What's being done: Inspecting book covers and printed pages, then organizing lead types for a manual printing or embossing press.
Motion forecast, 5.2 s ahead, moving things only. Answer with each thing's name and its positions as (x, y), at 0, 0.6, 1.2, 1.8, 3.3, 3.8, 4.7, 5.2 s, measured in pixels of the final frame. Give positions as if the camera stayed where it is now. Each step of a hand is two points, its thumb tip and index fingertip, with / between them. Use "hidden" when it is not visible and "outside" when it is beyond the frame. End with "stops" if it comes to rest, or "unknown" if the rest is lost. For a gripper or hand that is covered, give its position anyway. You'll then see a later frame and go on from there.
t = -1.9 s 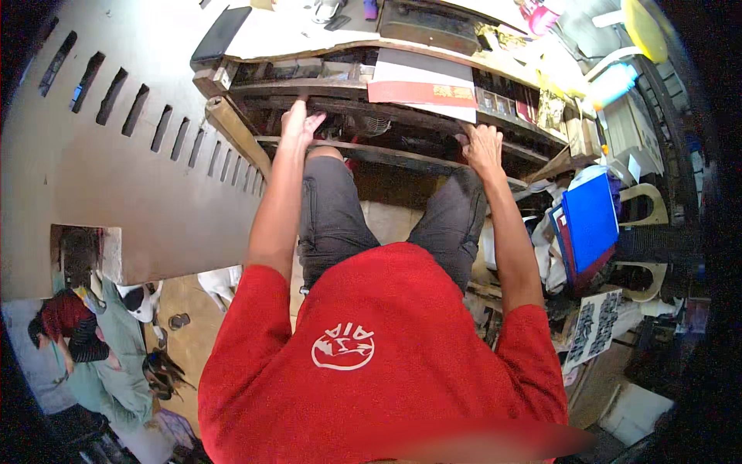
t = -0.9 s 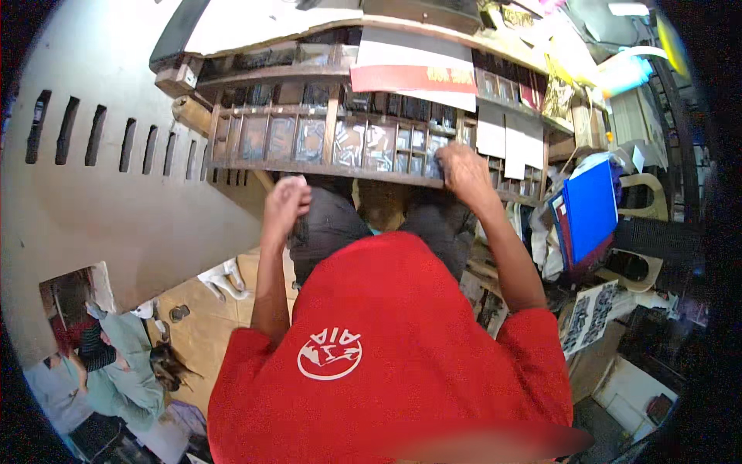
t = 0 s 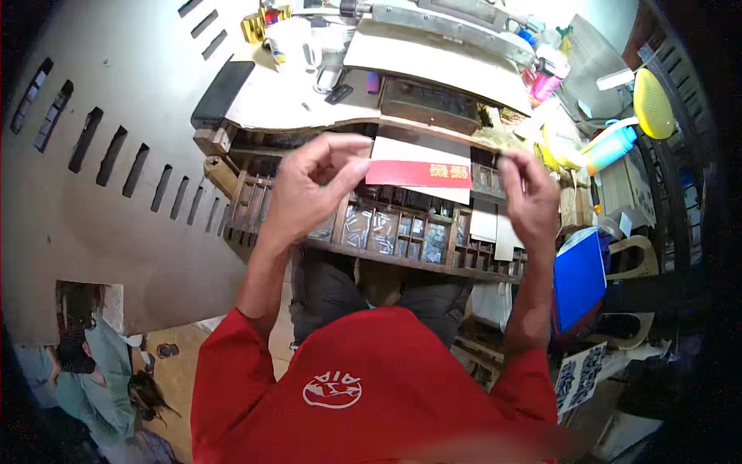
long metal type holder with knobs: (452, 29) (452, 29) (452, 29) (452, 29) (462, 21) (472, 3) outside outside
small row of lead type: hidden hidden hidden hidden (475, 33) (483, 10) (453, 51) (438, 73)
left hand: (361, 165)/(367, 144) outside outside outside outside outside (485, 21)/(487, 8) (426, 82)/(433, 70)
right hand: (505, 166)/(504, 158) (511, 95)/(514, 85) (532, 115)/(532, 110) (538, 106)/(535, 99) (569, 20)/(562, 21) (583, 20)/(581, 18) (507, 29)/(511, 19) (453, 82)/(451, 72)

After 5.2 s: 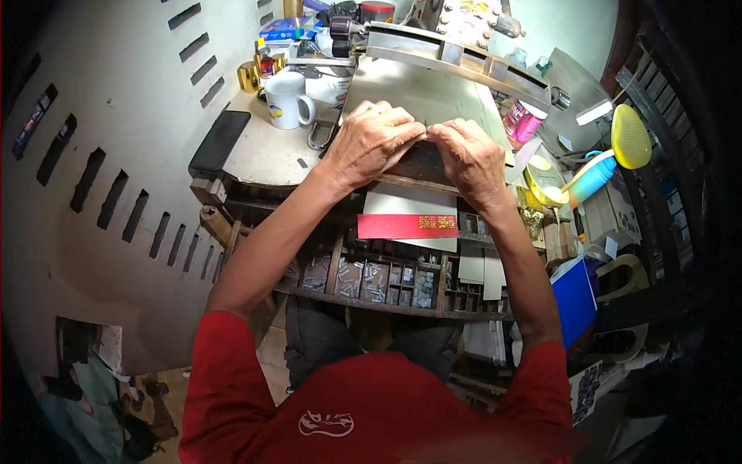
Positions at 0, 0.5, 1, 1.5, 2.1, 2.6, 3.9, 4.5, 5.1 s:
right hand: (441, 139)/(439, 130) (453, 146)/(452, 121) (455, 145)/(443, 116) (444, 144)/(444, 105) (442, 144)/(442, 107) (441, 144)/(440, 109) (442, 139)/(437, 110) (446, 137)/(443, 117) (439, 137)/(434, 113)

